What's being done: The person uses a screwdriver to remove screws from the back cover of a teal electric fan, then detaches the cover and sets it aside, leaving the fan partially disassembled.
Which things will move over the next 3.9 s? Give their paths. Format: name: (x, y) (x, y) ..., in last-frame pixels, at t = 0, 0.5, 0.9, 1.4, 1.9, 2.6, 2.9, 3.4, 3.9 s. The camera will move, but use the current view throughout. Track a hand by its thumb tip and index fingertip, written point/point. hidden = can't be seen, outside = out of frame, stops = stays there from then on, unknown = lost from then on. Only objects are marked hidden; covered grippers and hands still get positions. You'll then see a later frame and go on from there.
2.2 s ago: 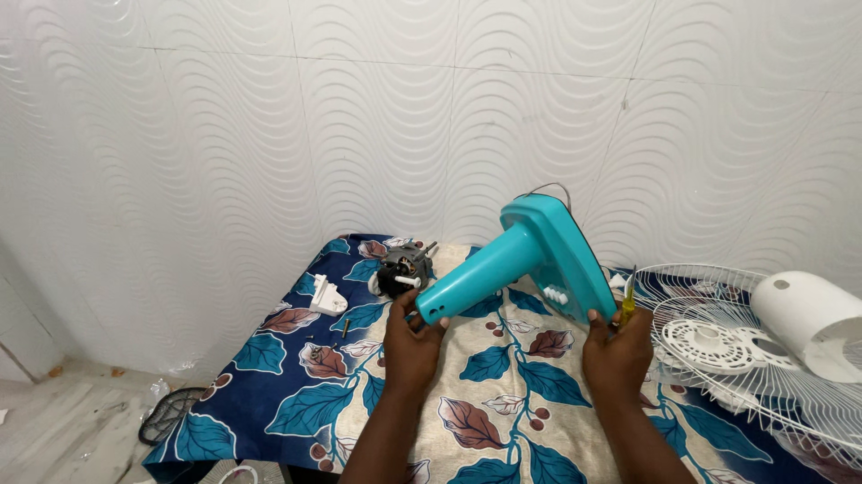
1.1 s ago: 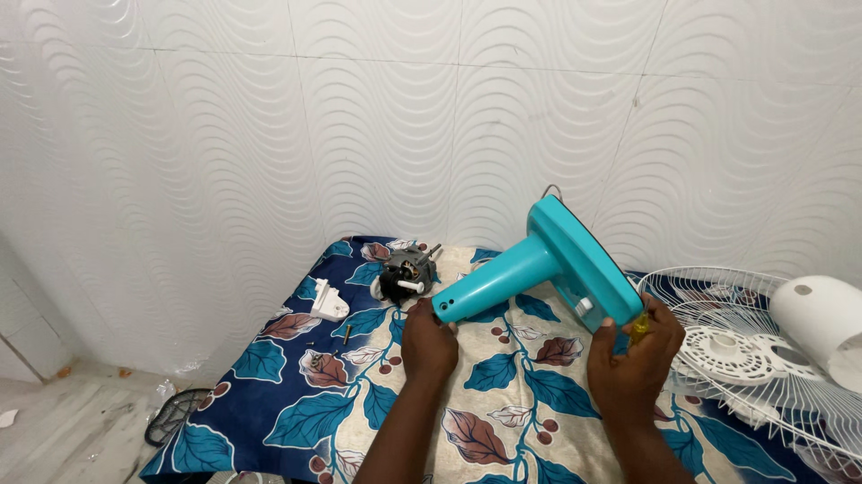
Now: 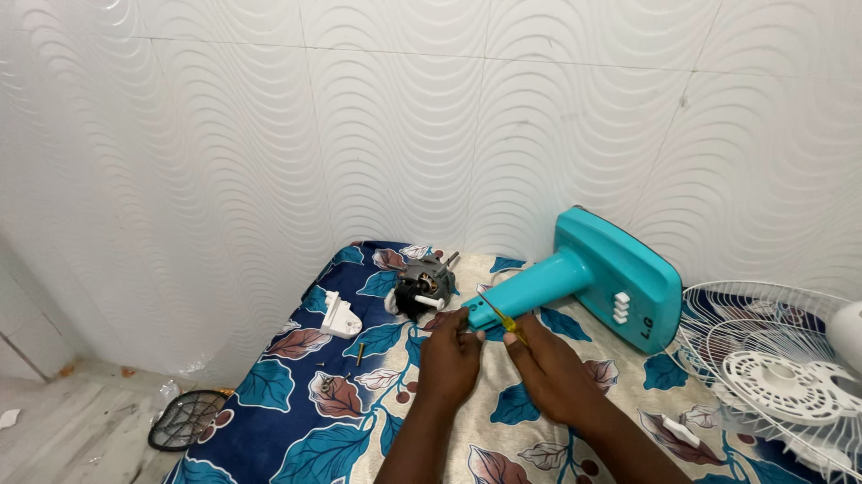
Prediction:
yellow-handled screwdriver: (502, 317) (477, 323) (473, 325) (462, 316) (437, 328) (365, 308) (366, 314) (358, 326) (351, 338)
left hand: (481, 335)/(466, 309) (474, 332)/(466, 309) (468, 317)/(465, 328) (469, 310)/(462, 325) (434, 294)/(433, 299) (365, 310)/(356, 307) (366, 315)/(358, 309) (383, 299)/(373, 289) (434, 287)/(401, 266)
right hand: (512, 339)/(509, 323) (478, 333)/(490, 346) (478, 339)/(488, 351) (475, 338)/(484, 355) (487, 321)/(485, 354) (490, 322)/(488, 356) (489, 321)/(487, 355) (497, 315)/(491, 346) (532, 296)/(529, 316)

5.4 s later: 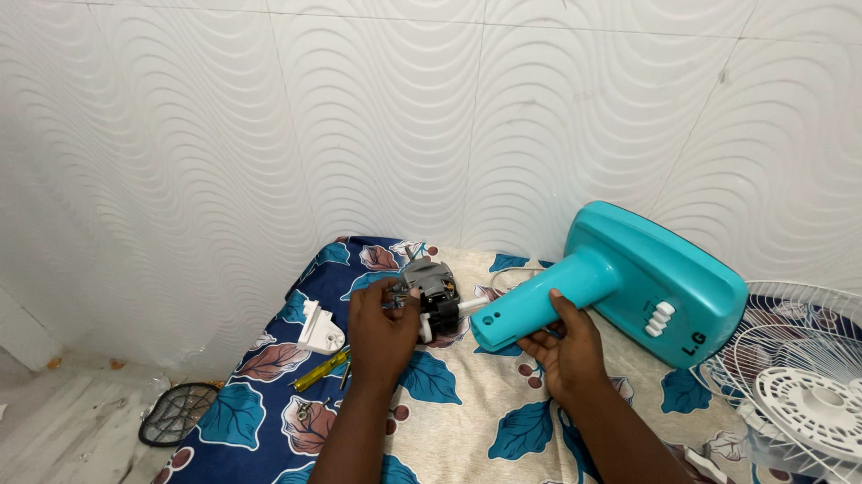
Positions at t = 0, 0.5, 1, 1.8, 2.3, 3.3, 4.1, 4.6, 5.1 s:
left hand: (417, 294)/(398, 284) (420, 298)/(414, 296) (422, 306)/(403, 273) (410, 308)/(401, 275) (430, 327)/(407, 270) (446, 320)/(408, 280) (442, 308)/(407, 283) (428, 297)/(404, 280) (439, 304)/(400, 284)

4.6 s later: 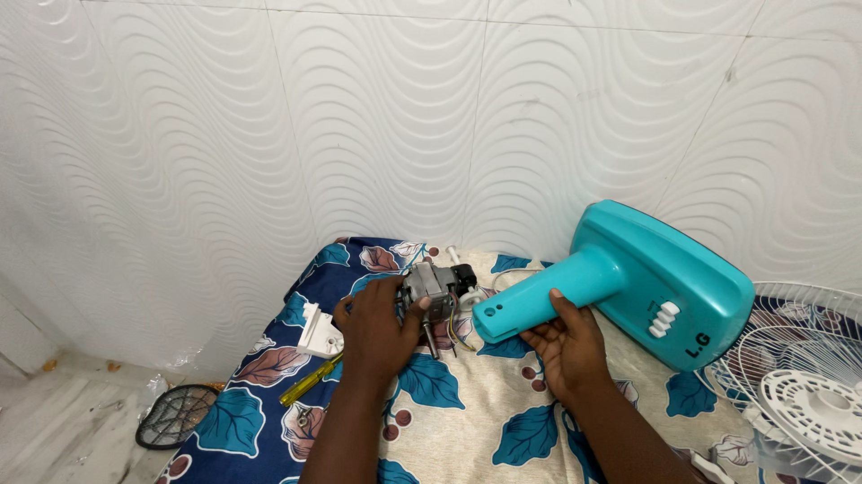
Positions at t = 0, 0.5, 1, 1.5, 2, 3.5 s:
grey metal fan motor: (434, 290) (431, 290) (429, 291) (429, 291) (429, 292) (416, 285)
left hand: (428, 299)/(402, 281) (439, 306)/(399, 286) (435, 301)/(397, 287) (383, 281)/(399, 286) (381, 280)/(386, 286) (410, 284)/(393, 277)

